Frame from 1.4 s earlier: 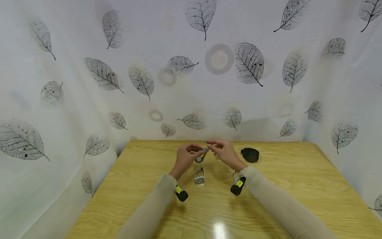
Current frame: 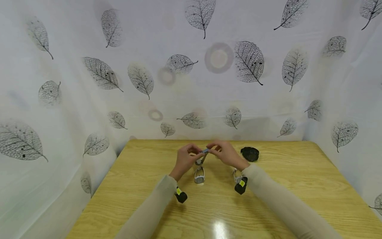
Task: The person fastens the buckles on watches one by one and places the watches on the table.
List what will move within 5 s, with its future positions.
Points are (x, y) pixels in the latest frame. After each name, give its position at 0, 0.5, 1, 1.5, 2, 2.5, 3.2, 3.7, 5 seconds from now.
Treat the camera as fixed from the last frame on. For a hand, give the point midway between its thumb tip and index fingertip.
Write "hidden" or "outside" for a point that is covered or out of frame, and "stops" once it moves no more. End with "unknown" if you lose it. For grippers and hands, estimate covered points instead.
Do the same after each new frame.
left hand: (203, 153) (203, 153) (203, 153) (202, 153) (202, 154) (201, 153) (201, 153) (201, 149) (198, 145)

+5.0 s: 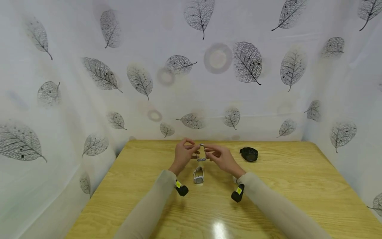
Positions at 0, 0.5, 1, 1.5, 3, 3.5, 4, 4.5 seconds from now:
gray wristwatch: (202, 154) (201, 155) (202, 156) (202, 156) (191, 154) stops
left hand: (197, 145) (198, 147) (201, 154) (200, 155) (191, 151) stops
right hand: (205, 150) (204, 154) (205, 154) (204, 155) (193, 151) stops

